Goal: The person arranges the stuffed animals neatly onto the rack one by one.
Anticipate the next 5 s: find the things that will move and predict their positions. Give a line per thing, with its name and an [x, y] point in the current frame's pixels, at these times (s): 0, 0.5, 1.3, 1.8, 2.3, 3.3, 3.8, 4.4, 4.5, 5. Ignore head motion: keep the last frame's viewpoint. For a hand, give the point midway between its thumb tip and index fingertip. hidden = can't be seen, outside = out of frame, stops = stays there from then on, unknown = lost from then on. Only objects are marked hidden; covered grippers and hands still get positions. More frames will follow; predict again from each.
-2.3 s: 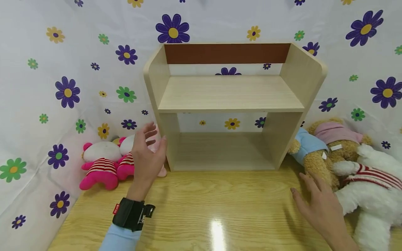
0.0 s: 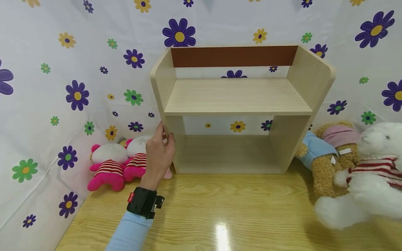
white teddy bear in striped sweater: hidden hidden [349, 199] [348, 197] [348, 197] [347, 201] [347, 204] [343, 207] [340, 206] [314, 204]

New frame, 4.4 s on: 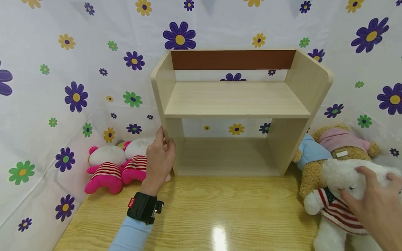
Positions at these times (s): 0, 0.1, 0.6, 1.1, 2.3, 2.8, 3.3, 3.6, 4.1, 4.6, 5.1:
white teddy bear in striped sweater: [342, 209] [339, 209] [314, 206] [276, 180] [269, 174] [263, 163] [259, 153] [258, 152] [258, 151] [256, 145] [255, 140]
right hand: [340, 179] [336, 179] [304, 170] [276, 156] [268, 164] [263, 157] [258, 148] [257, 146] [252, 150] [251, 145] [250, 142]

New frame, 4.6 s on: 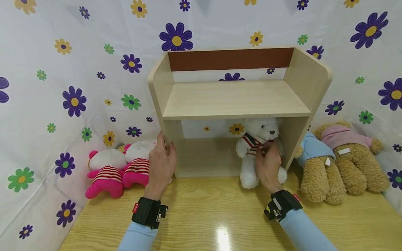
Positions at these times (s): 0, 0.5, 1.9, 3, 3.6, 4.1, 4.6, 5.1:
white teddy bear in striped sweater: [256, 144] [255, 140] stops
right hand: [252, 145] [250, 142] [238, 150] [240, 142] [240, 141] [241, 147] [246, 156] [256, 166]

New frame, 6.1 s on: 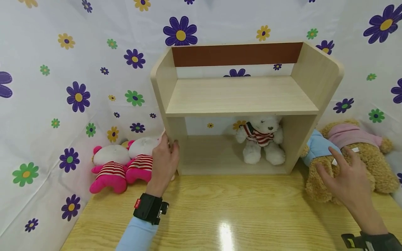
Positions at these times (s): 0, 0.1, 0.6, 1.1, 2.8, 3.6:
brown teddy bear in blue hoodie: [322, 151] [322, 151] [322, 152] [324, 160] [337, 178] [332, 186]
right hand: [309, 154] [309, 154] [306, 161] [310, 170] [342, 186] [361, 187]

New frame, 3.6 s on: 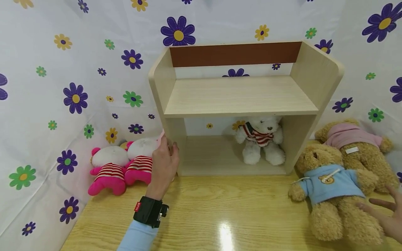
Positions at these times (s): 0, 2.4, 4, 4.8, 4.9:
brown teddy bear in blue hoodie: [332, 185] [351, 195] [345, 192] [344, 194] [342, 194]
right hand: [361, 187] [357, 168] [336, 179] [339, 188] [338, 188]

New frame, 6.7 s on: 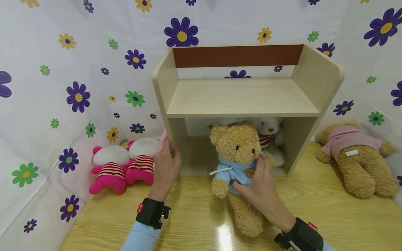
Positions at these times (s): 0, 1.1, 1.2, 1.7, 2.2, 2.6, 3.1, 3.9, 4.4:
brown teddy bear in blue hoodie: [237, 173] [221, 152] [221, 150] [222, 143] [217, 137] [223, 137] [226, 138] [227, 138] [230, 139]
right hand: [237, 164] [219, 146] [220, 144] [218, 138] [213, 131] [219, 133] [225, 134] [223, 136] [206, 158]

